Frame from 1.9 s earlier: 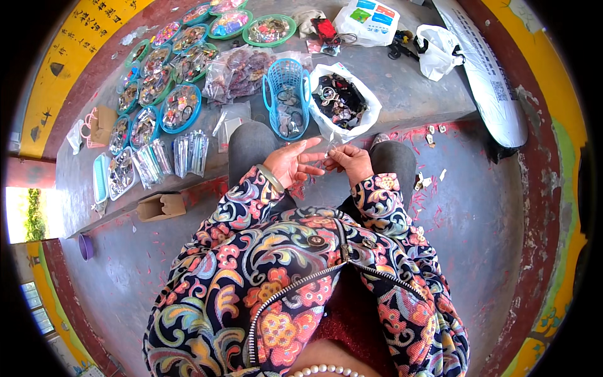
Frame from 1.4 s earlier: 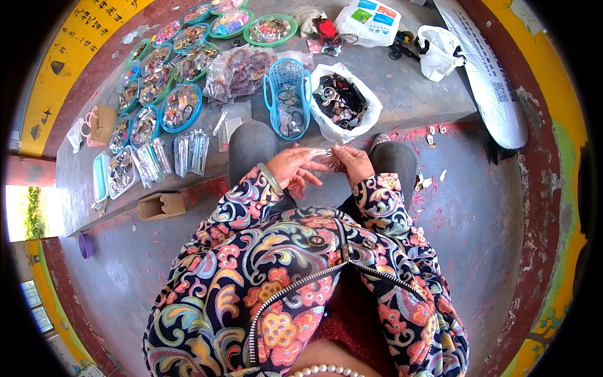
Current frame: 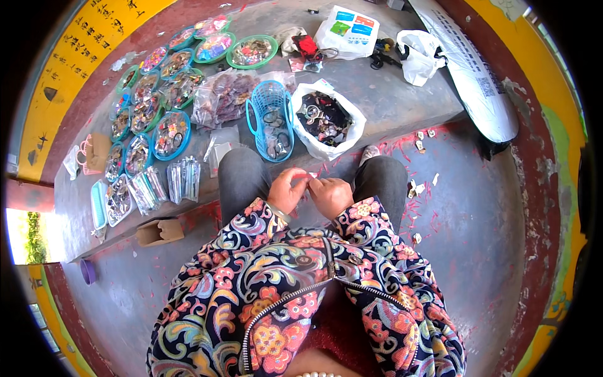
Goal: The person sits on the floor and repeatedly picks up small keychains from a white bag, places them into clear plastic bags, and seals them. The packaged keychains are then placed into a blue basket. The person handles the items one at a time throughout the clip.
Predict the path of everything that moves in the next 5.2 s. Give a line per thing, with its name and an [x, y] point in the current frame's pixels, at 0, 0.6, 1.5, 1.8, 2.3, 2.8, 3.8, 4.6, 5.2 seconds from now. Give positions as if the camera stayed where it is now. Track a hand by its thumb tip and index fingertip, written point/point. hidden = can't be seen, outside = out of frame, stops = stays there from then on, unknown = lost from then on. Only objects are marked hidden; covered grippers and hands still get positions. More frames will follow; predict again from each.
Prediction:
small clear zip bag with red strip: [309, 181] [304, 183] [308, 188] [307, 187] [304, 185] [304, 184] [289, 190] [290, 195] [300, 203]
black hair tie with pale blue bow: hidden hidden hidden hidden [347, 111] [344, 114] [307, 175] [317, 175] [325, 198]
white folded display card: hidden hidden hidden hidden hidden [346, 109] [307, 185] [324, 160] [325, 177]
left hand: [304, 181]/[303, 171] [299, 183]/[303, 178] [308, 188]/[312, 185] [307, 187]/[310, 185] [304, 186]/[305, 185] [302, 185]/[306, 182] [284, 179]/[295, 178] [284, 179]/[299, 186] [297, 176]/[311, 191]
right hand: [313, 188]/[317, 187] [323, 177]/[321, 173] [347, 134]/[346, 134] [353, 119]/[353, 120] [353, 100]/[353, 100] [347, 104]/[345, 106] [326, 167]/[322, 150] [327, 164]/[321, 155] [326, 166]/[312, 161]

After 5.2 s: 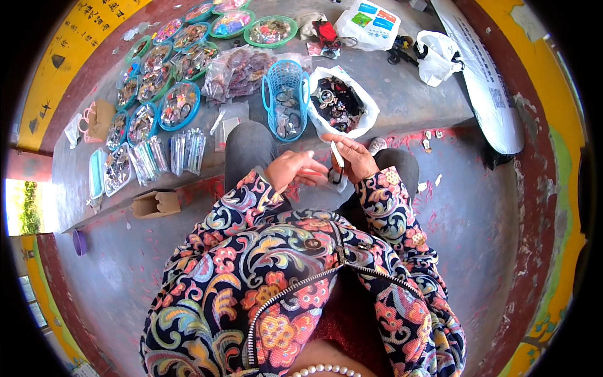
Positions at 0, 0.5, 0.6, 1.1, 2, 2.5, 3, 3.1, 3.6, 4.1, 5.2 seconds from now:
small clear zip bag with red strip: [309, 179] [315, 190] [316, 190] [315, 191] [315, 190] [302, 186] hidden hidden hidden hidden [305, 185]
black hair tie with pale blue bow: [335, 176] [337, 178] [337, 179] [335, 176] [330, 176] [315, 167] [318, 167] [318, 167] [317, 170] [316, 172] [326, 144]
white folded display card: [337, 156] [334, 159] [334, 160] [332, 158] [326, 161] [310, 153] [311, 159] [311, 158] [315, 151] [317, 151] [326, 142]
left hand: [309, 150]/[321, 169] [330, 167]/[331, 164] [331, 169]/[332, 166] [331, 169]/[331, 164] [324, 165]/[328, 151] [306, 154]/[310, 146] [309, 162]/[311, 153] [308, 162]/[312, 152] [313, 158]/[311, 161] [315, 157]/[315, 160] [311, 154]/[322, 168]
right hand: [340, 144]/[325, 138] [335, 146]/[321, 139] [335, 147]/[322, 139] [334, 146]/[322, 138] [328, 152]/[321, 136] [321, 164]/[319, 152] [318, 171]/[315, 160] [316, 171]/[316, 162] [319, 165]/[323, 161] [323, 156]/[328, 158] [347, 136]/[340, 138]

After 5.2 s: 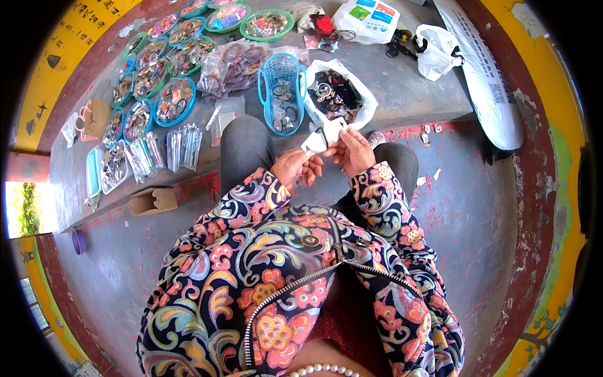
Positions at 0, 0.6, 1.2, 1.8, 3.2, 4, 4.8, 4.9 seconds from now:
small clear zip bag with red strip: [301, 181] [292, 169] [298, 175] [306, 181] [301, 174] [307, 183] stops
black hair tie with pale blue bow: [323, 139] [318, 149] [317, 153] [324, 152] [337, 147] [330, 153] stops
white folded display card: [323, 137] [320, 151] [322, 148] [340, 126] [406, 136] stops
left hand: [308, 150]/[319, 163] [307, 149]/[310, 136] [313, 156]/[309, 151] [321, 160]/[318, 157] [307, 147]/[315, 146] [316, 152]/[322, 152] [312, 149]/[317, 152] [311, 147]/[315, 151]
right hand: [344, 131]/[337, 133] [338, 137]/[334, 141] [337, 136]/[332, 137] [361, 127]/[355, 127] [347, 155]/[343, 151] [340, 155]/[335, 149] [352, 146]/[334, 146] [348, 151]/[333, 146]

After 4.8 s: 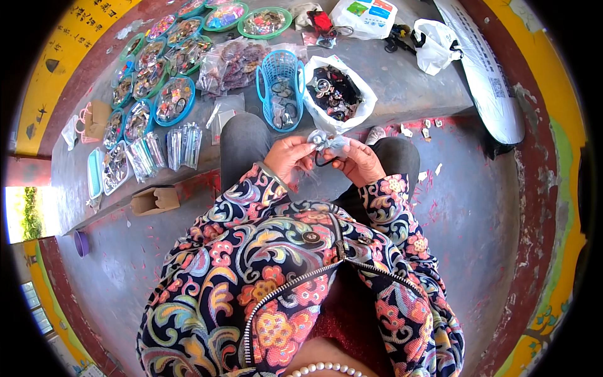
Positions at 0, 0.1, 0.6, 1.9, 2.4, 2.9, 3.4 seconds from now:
small clear zip bag with red strip: [303, 177] [303, 177] [305, 176] [307, 182] [306, 174] [290, 132] [309, 143]
black hair tie with pale blue bow: [326, 147] [326, 147] [325, 147] [328, 155] [340, 146] [354, 142] [338, 165]
left hand: [311, 145]/[316, 148] [310, 144]/[314, 147] [309, 145]/[314, 148] [319, 152]/[321, 150] [307, 140]/[318, 147] [292, 142]/[303, 140] [306, 145]/[308, 148]
right hand: [352, 142]/[333, 141] [348, 146]/[333, 142] [345, 148]/[333, 141] [341, 152]/[335, 147] [347, 145]/[344, 143] [363, 139]/[360, 138] [343, 164]/[340, 156]

